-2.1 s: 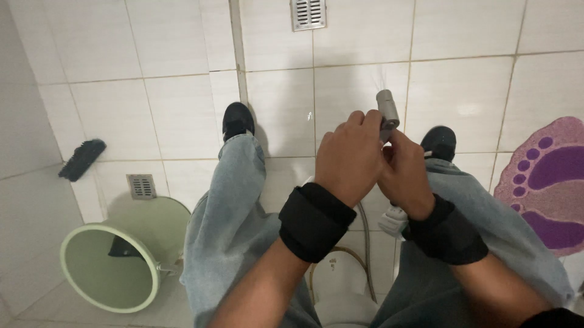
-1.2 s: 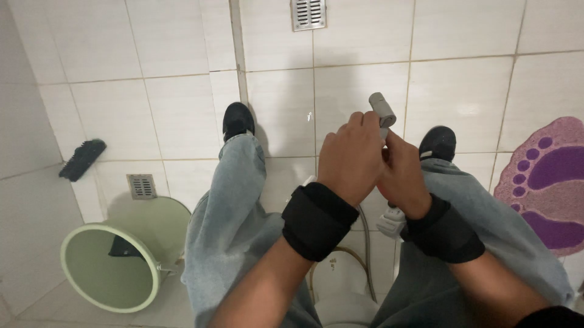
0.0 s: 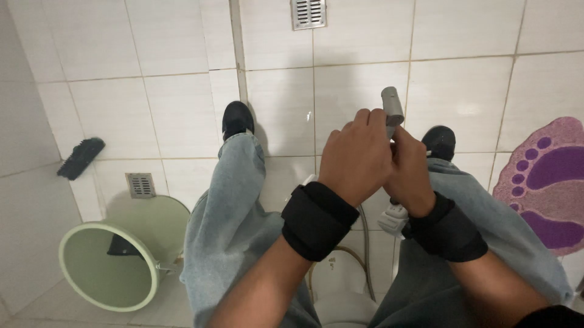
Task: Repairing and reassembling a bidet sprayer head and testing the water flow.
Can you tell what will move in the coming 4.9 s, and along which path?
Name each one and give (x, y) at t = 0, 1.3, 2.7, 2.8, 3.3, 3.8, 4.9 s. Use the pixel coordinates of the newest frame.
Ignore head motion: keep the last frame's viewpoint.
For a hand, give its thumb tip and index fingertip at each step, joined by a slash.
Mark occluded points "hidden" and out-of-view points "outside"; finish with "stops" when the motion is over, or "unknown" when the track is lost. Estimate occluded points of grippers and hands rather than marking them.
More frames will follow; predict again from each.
grey metal bidet sprayer with hose: (393, 109) (391, 108) (372, 114) (372, 115) (372, 115) (373, 115) (383, 112)
left hand: (387, 146)/(376, 128) (387, 143)/(376, 124) (374, 147)/(362, 136) (373, 148)/(361, 135) (374, 146)/(360, 135) (374, 146)/(360, 136) (375, 142)/(368, 128)
right hand: (373, 142)/(379, 140) (373, 142)/(379, 142) (360, 152)/(364, 146) (359, 151)/(365, 146) (359, 152)/(365, 144) (361, 151)/(366, 147) (368, 146)/(374, 140)

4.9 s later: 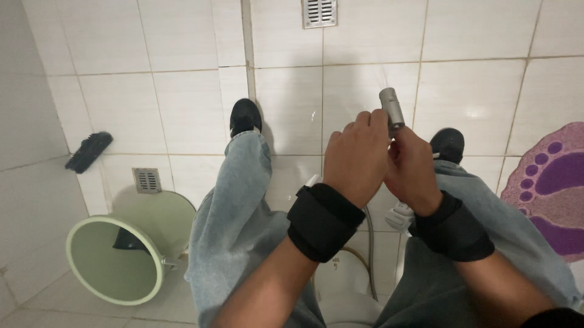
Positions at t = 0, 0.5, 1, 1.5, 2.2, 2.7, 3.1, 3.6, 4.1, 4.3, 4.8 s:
grey metal bidet sprayer with hose: (392, 111) (394, 110) (394, 110) (394, 110) (395, 110) (394, 111) (394, 111) (393, 112) (388, 117) (389, 118) (368, 106)
left hand: (383, 142)/(377, 128) (385, 142)/(378, 127) (387, 142)/(377, 126) (385, 144)/(379, 129) (387, 144)/(379, 131) (387, 147)/(379, 129) (390, 145)/(378, 129) (391, 140)/(378, 134) (386, 149)/(374, 135) (386, 147)/(371, 132) (387, 112)/(358, 127)
right hand: (376, 146)/(382, 140) (380, 144)/(388, 143) (376, 144)/(386, 143) (378, 144)/(387, 143) (377, 144)/(387, 143) (377, 145)/(387, 144) (372, 149)/(388, 146) (372, 149)/(387, 148) (369, 156)/(376, 151) (368, 154)/(370, 142) (374, 142)/(367, 117)

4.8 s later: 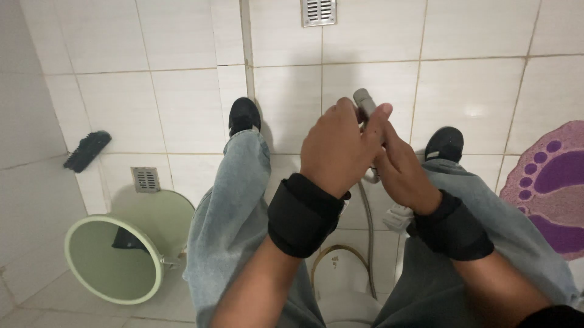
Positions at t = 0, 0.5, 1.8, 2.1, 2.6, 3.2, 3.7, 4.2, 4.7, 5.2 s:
grey metal bidet sprayer with hose: (367, 106) (367, 156) hidden hidden hidden hidden (345, 108) (373, 105) stops
left hand: (386, 111)/(357, 127) (349, 129)/(334, 122) (360, 138)/(348, 137) (361, 139)/(349, 136) (367, 133)/(350, 133) (369, 132)/(351, 132) (372, 129)/(354, 125) (377, 128)/(355, 126) (378, 122)/(355, 122) (381, 123)/(357, 120)
right hand: (373, 141)/(366, 116) (354, 156)/(353, 139) (355, 156)/(354, 138) (356, 157)/(355, 143) (353, 159)/(353, 147) (351, 165)/(347, 142) (356, 157)/(355, 135) (376, 134)/(376, 116) (376, 135)/(370, 118) (378, 133)/(372, 123)

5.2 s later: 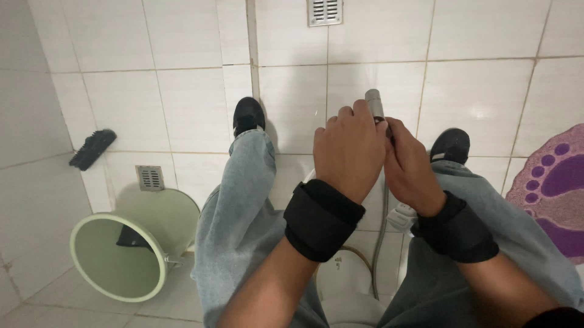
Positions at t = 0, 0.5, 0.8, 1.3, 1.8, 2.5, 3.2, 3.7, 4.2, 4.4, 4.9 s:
left hand: (386, 124)/(363, 121) (386, 124)/(363, 121) (386, 125)/(362, 123) (388, 126)/(365, 121) (390, 126)/(365, 123) (400, 130)/(372, 131) (398, 128)/(370, 121) (397, 128)/(371, 124) (398, 129)/(373, 123) (397, 130)/(371, 121) (396, 128)/(371, 116)
right hand: (383, 134)/(377, 124) (382, 132)/(376, 126) (381, 132)/(375, 126) (381, 134)/(377, 134) (384, 132)/(374, 134) (389, 139)/(377, 144) (377, 144)/(371, 131) (375, 144)/(366, 129) (367, 150)/(364, 132) (375, 149)/(369, 134) (377, 147)/(370, 147)

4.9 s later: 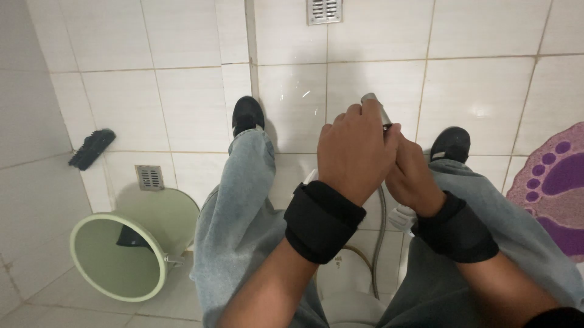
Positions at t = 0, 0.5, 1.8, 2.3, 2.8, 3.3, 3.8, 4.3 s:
right hand: (379, 147)/(371, 146) (377, 148)/(372, 154) (371, 149)/(381, 147) (371, 148)/(382, 143) (369, 154)/(373, 153) (370, 153)/(373, 154) (369, 153)/(376, 156) (369, 153)/(376, 162)

